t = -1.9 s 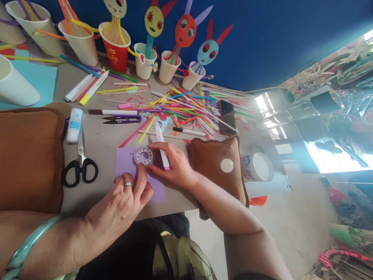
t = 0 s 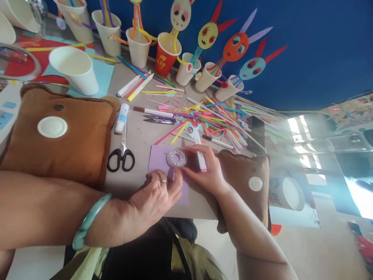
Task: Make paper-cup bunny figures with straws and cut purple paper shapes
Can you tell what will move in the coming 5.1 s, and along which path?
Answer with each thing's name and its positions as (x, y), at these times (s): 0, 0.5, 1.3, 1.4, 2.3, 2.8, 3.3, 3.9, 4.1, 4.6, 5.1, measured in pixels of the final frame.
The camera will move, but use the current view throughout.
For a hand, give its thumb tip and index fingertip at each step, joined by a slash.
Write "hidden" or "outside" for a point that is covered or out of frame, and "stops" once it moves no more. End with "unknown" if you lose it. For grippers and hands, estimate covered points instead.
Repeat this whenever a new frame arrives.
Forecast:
white marker with pink end: (199, 151) (198, 152) (198, 151) (198, 151) (204, 166) (197, 167) (196, 166) (195, 161) (195, 161) (195, 159) (192, 153)
right hand: (180, 166)/(188, 149) (180, 167)/(186, 150) (180, 167)/(186, 149) (182, 167)/(186, 149) (193, 164)/(190, 160) (186, 164)/(183, 161) (185, 164)/(181, 161) (186, 162)/(181, 158) (186, 162)/(182, 159) (187, 159)/(182, 159) (183, 155)/(180, 159)

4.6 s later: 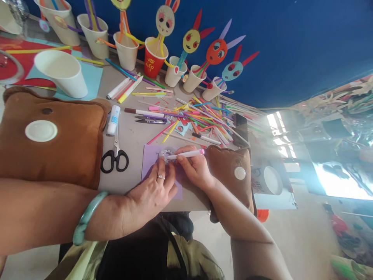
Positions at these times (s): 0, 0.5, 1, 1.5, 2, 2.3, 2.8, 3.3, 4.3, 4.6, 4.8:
small clear tape roll: (166, 156) (167, 155) (168, 156) (167, 156) (166, 156) (168, 156) (168, 156) (182, 144) (172, 159) stops
white marker with pink end: (186, 155) (182, 149) (178, 145) (173, 149) (172, 156) (183, 153) (184, 149) (199, 138) (183, 151) (180, 152) (180, 153)
right hand: (179, 155)/(174, 156) (174, 151)/(172, 156) (168, 149)/(175, 156) (167, 152)/(171, 157) (167, 156)/(167, 159) (174, 154)/(173, 156) (175, 162)/(173, 147) (181, 155)/(190, 135) (177, 167)/(174, 150) (176, 167)/(172, 152) (176, 168)/(172, 153)

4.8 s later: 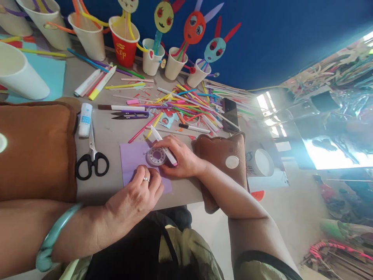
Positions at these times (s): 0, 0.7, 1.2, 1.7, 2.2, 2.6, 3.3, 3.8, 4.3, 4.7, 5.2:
small clear tape roll: (156, 156) (158, 155) (158, 155) (157, 155) (158, 155) (158, 150) (159, 145) (157, 147) stops
white marker with pink end: (164, 147) (166, 145) (166, 145) (172, 139) (170, 142) (172, 139) (173, 136) (169, 139) (168, 139) (172, 137) (189, 146)
left hand: (150, 185)/(153, 175) (154, 184)/(158, 173) (155, 184)/(158, 174) (155, 184)/(158, 175) (155, 186)/(158, 175) (153, 186)/(158, 175) (155, 185)/(159, 174) (155, 185)/(156, 176) (152, 178)/(154, 174) (153, 178)/(155, 174) (152, 182)/(155, 175)
right hand: (163, 164)/(154, 149) (162, 164)/(155, 147) (165, 164)/(155, 144) (164, 165)/(162, 138) (162, 166)/(160, 142) (162, 160)/(163, 139) (163, 155)/(164, 133) (163, 156)/(159, 138) (163, 156)/(159, 138) (164, 156)/(162, 133) (178, 146)/(173, 142)

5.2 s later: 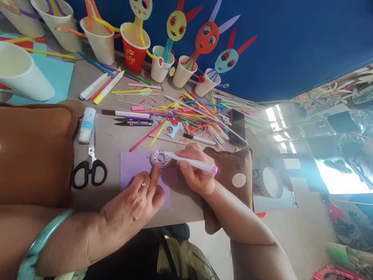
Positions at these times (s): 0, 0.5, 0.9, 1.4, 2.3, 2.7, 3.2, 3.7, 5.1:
white marker with pink end: (193, 163) (182, 164) (181, 164) (179, 163) (176, 151) (171, 144) (167, 140) (165, 145) (182, 154)
left hand: (150, 194)/(154, 187) (153, 194)/(156, 185) (157, 193)/(159, 183) (158, 193)/(159, 183) (155, 191)/(157, 184) stops
right hand: (181, 161)/(176, 156) (171, 161)/(171, 162) (170, 161)/(170, 162) (168, 160)/(168, 161) (167, 149)/(170, 155) (156, 148)/(167, 154) (159, 146)/(170, 154) (158, 151)/(168, 159) (173, 160)/(167, 152)

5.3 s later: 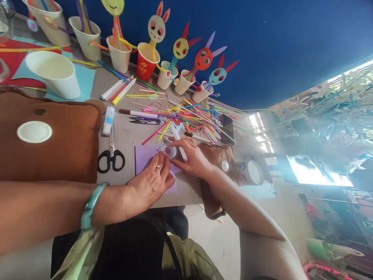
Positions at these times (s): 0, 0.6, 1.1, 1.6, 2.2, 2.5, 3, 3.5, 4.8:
small clear tape roll: (169, 151) (197, 129) (191, 128) (145, 115) (126, 104) (124, 112) (129, 130) (125, 129) (125, 129)
white marker with pink end: (179, 143) (217, 129) (212, 121) (159, 108) (137, 96) (136, 101) (141, 121) (138, 121) (200, 137)
left hand: (162, 179)/(165, 173) (164, 182)/(166, 176) (162, 182)/(162, 180) (163, 182)/(163, 178) (166, 184)/(167, 178) (170, 190)/(166, 181) (165, 187)/(164, 184) stops
right hand: (171, 159)/(170, 147) (196, 136)/(207, 124) (189, 137)/(198, 117) (147, 123)/(149, 106) (125, 110)/(127, 94) (122, 117)/(124, 101) (128, 136)/(129, 120) (126, 138)/(127, 121) (191, 139)/(192, 133)

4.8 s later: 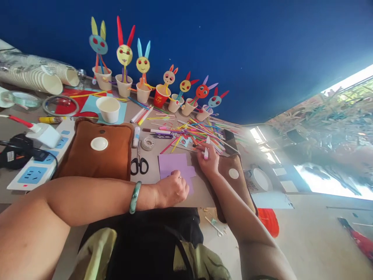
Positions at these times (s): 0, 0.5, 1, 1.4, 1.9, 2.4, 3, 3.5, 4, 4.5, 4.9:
white marker with pink end: (207, 148) (206, 148) (205, 148) (204, 149) (203, 149) (202, 149) (203, 147) (196, 139) (194, 136) (208, 140) (212, 143)
right hand: (199, 150)/(200, 145) (199, 150)/(199, 146) (199, 151)/(198, 146) (198, 151)/(198, 146) (197, 152)/(197, 147) (197, 152)/(195, 147) (198, 152)/(193, 146) (186, 145)/(190, 140) (189, 144)/(188, 139) (198, 142)/(202, 139) (201, 142)/(207, 140)

